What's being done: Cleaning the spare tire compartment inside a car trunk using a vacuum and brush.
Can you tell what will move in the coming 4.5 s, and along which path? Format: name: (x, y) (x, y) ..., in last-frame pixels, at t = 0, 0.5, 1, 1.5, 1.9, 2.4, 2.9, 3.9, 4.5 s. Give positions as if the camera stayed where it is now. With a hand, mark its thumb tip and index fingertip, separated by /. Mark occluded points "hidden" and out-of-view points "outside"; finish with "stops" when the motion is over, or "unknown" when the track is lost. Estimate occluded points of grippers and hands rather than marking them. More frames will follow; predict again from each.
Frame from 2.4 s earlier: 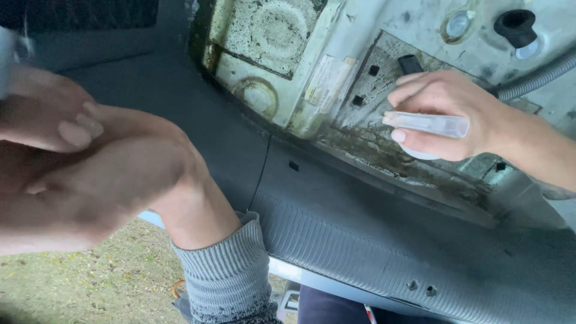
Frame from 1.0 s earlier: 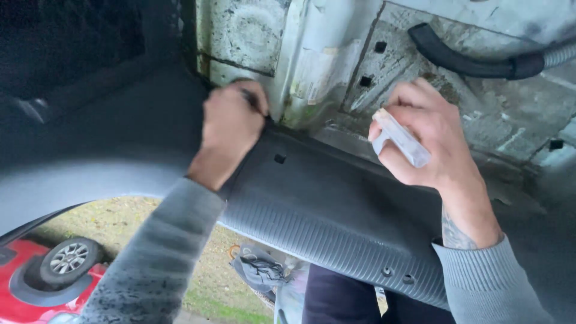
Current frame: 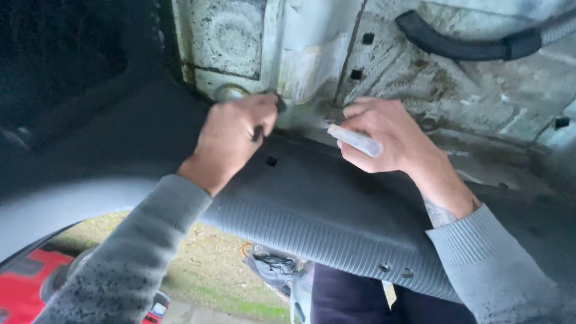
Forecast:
translucent spray bottle: (357, 144) (347, 152) (355, 138) (352, 145) (364, 135) (331, 127) (291, 109) (295, 115) (302, 118)
black detailing brush: (266, 119) (274, 156) (275, 130) (270, 153) (269, 87) (189, 58) (144, 37) (165, 95) (164, 84)
left hand: (266, 133)/(264, 139) (276, 152)/(280, 154) (269, 154)/(279, 153) (269, 138)/(265, 145) (265, 93)/(253, 99) (196, 76)/(187, 84) (157, 53)/(151, 72) (172, 88)/(171, 105) (169, 91)/(164, 103)
right hand: (344, 155)/(348, 146) (345, 157)/(345, 144) (346, 152)/(345, 136) (349, 148)/(350, 139) (346, 141)/(347, 129) (313, 131)/(319, 123) (280, 109)/(288, 105) (288, 119)/(283, 105) (297, 129)/(294, 112)

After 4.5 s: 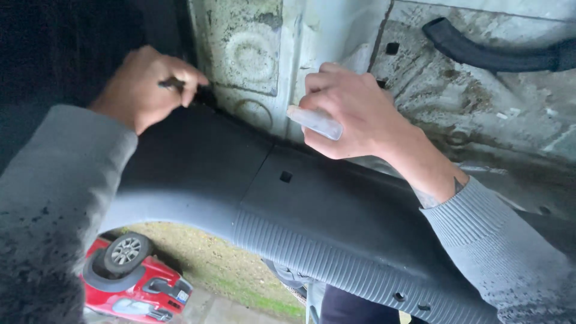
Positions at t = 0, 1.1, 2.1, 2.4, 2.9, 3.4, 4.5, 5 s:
translucent spray bottle: (318, 124) (328, 117) (323, 115) (304, 86) (334, 62) (356, 17) hidden hidden
black detailing brush: (183, 87) (249, 130) (165, 94) (197, 178) (205, 168) (209, 162) (227, 154) (224, 159)
left hand: (188, 94)/(183, 107) (242, 120)/(240, 134) (167, 97)/(175, 94) (197, 181)/(202, 182) (205, 179)/(213, 175) (211, 176)/(215, 169) (226, 179)/(232, 166) (228, 181)/(232, 168)
right hand: (312, 137)/(310, 118) (318, 131)/(315, 116) (307, 119)/(315, 111) (281, 95)/(296, 93) (280, 20)/(298, 4) outside unknown

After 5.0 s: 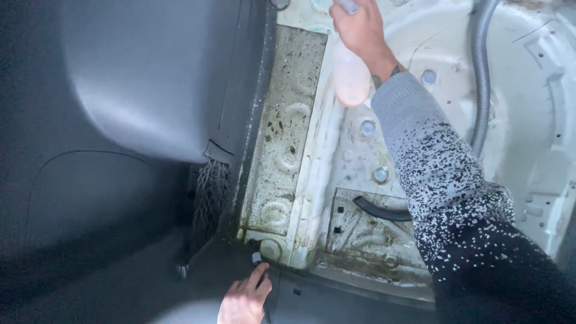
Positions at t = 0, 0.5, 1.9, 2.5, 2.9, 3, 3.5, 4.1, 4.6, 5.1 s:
translucent spray bottle: (350, 67) (359, 73) (385, 102) (391, 169) (402, 204) (405, 219) (397, 254) (404, 254) (414, 162) hidden
left hand: (261, 292)/(266, 281) (258, 293)/(264, 281) (258, 292)/(263, 279) (261, 289)/(267, 278) (264, 287)/(269, 279) (263, 287)/(268, 280) (263, 286)/(268, 281) (265, 287)/(271, 281) (265, 286)/(271, 282) (280, 272)/(281, 266)
right hand: (336, 5)/(339, 7) (353, 17)/(355, 17) (397, 66)/(397, 72) (382, 148)/(387, 143) (388, 193)/(393, 190) (393, 208)/(396, 204) (390, 251)/(393, 248) (391, 258)/(398, 255) (416, 155)/(417, 149) unknown

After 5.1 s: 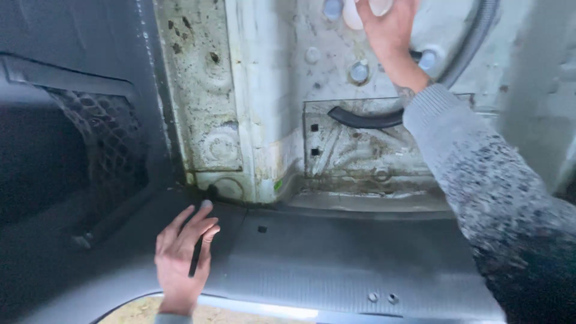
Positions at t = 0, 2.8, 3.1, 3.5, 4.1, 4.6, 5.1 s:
black detailing brush: (201, 230) outside outside outside outside outside outside
left hand: (215, 227)/(214, 221) outside outside outside outside outside outside

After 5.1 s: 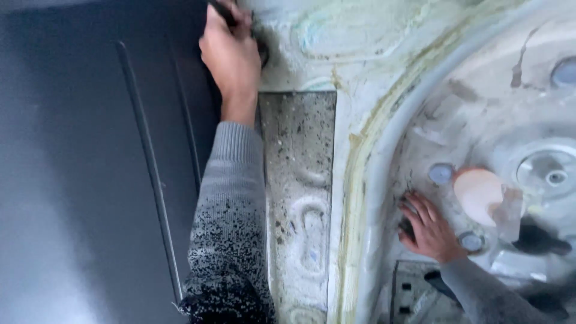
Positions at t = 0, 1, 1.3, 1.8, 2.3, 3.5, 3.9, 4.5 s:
black detailing brush: (230, 18) (244, 18) (240, 38) (241, 34) (234, 33) (301, 72) (305, 25) (319, 69)
left hand: (244, 23)/(245, 21) (263, 30)/(259, 31) (249, 33)/(247, 41) (249, 31)/(249, 36) (261, 31)/(260, 37) (302, 62)/(298, 68) (339, 43)/(335, 46) (328, 86)/(333, 91)

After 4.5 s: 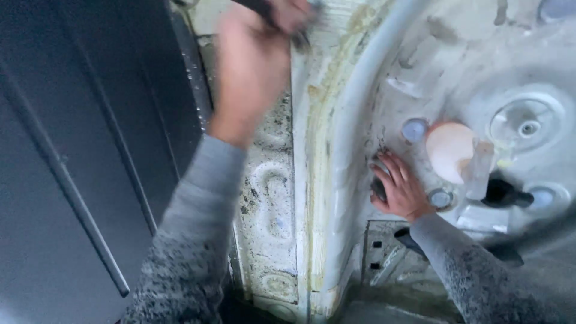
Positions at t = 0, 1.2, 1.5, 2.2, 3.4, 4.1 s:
black detailing brush: (270, 13) (221, 94) (212, 110) (224, 241) (236, 225) hidden
left hand: (283, 35)/(289, 42) (220, 97)/(221, 91) (215, 130)/(219, 119) (226, 239)/(228, 239) (234, 218)/(238, 226) (286, 164)/(291, 150)

